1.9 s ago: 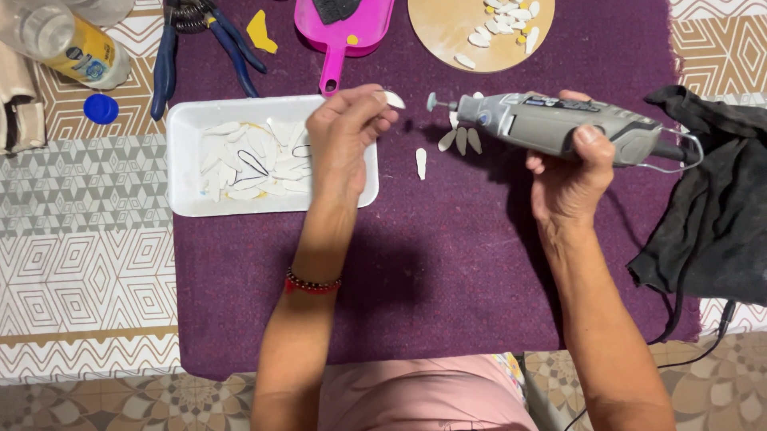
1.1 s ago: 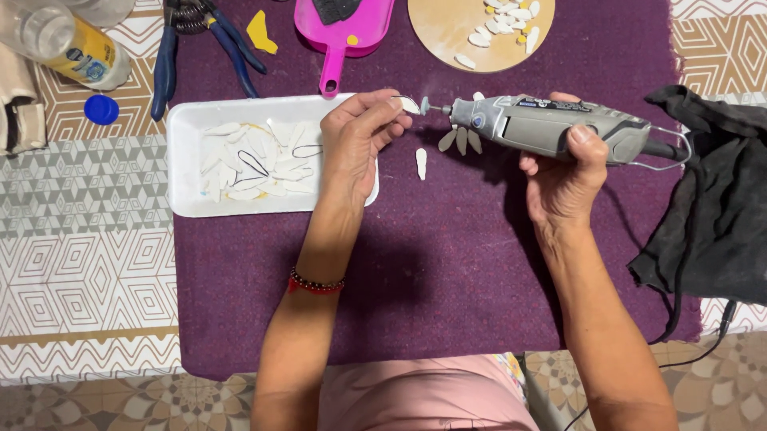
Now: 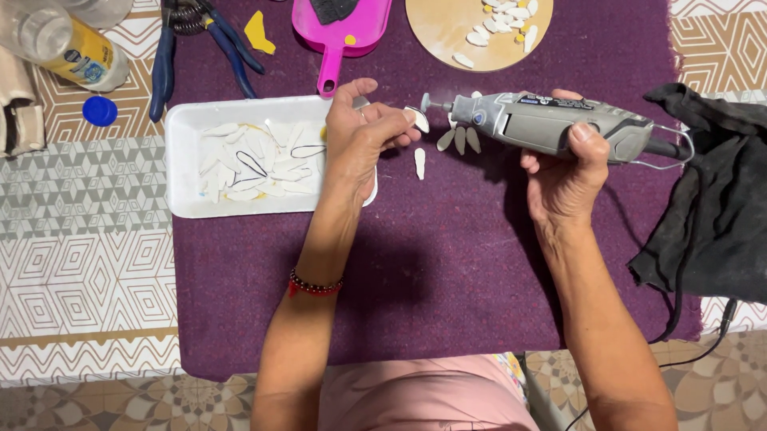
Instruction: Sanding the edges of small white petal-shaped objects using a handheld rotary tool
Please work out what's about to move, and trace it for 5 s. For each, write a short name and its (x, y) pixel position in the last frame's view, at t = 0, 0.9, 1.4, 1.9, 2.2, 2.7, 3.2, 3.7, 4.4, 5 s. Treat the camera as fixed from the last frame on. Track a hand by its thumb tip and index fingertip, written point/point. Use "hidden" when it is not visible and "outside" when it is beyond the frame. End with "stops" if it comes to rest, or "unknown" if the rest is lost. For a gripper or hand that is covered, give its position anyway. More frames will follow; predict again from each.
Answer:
white petal-shaped piece: (418, 119) (428, 128) (425, 124) (417, 118) (414, 116) (405, 107) (408, 110) (405, 107) (405, 97) (410, 93)
left hand: (410, 118)/(376, 84) (422, 126)/(386, 88) (418, 122)/(382, 87) (409, 117)/(372, 85) (406, 114)/(370, 85) (397, 107)/(364, 84) (401, 108)/(395, 94) (398, 106)/(392, 92) (395, 100)/(392, 101) (399, 95)/(397, 89)
right hand: (578, 126)/(558, 93) (574, 124)/(553, 99) (575, 129)/(555, 93) (575, 131)/(558, 91) (576, 131)/(557, 90) (579, 130)/(559, 93) (572, 126)/(552, 96) (571, 128)/(550, 95) (589, 125)/(567, 91) (594, 116)/(570, 92)

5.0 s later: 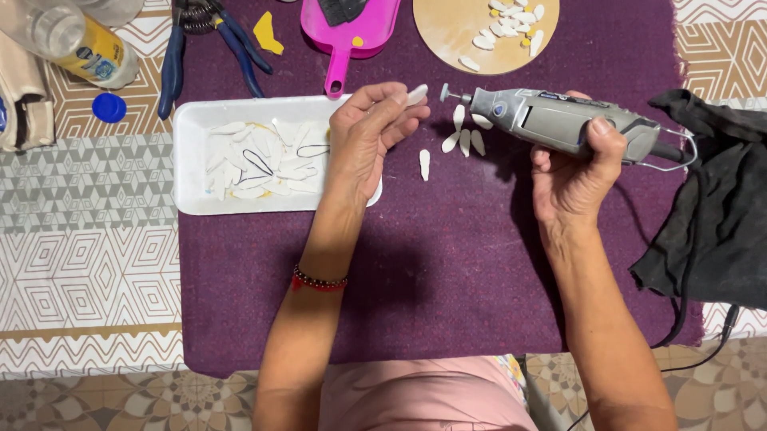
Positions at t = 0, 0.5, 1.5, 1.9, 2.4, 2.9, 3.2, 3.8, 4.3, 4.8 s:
white petal-shaped piece: (416, 95) (417, 97) (428, 111) (430, 115) (428, 114) (423, 111) (422, 112) (424, 120) stops
left hand: (406, 96)/(403, 91) (413, 102)/(411, 90) (423, 119)/(417, 102) (427, 123)/(418, 107) (424, 120)/(417, 106) (420, 117)/(411, 103) (418, 118)/(411, 104) stops
right hand: (598, 120)/(575, 96) (598, 114)/(580, 104) (587, 118)/(570, 93) (580, 128)/(561, 93) (579, 131)/(562, 94) stops

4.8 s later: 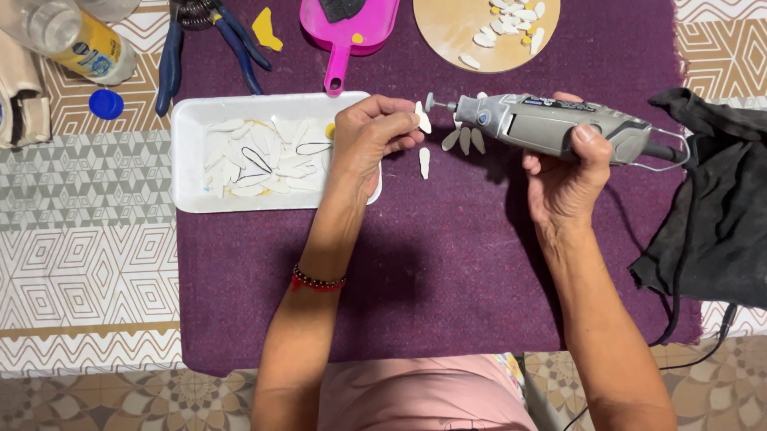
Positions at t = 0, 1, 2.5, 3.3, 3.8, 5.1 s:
white petal-shaped piece: (423, 117) (422, 115) (423, 118) (421, 115) (418, 113) (410, 107)

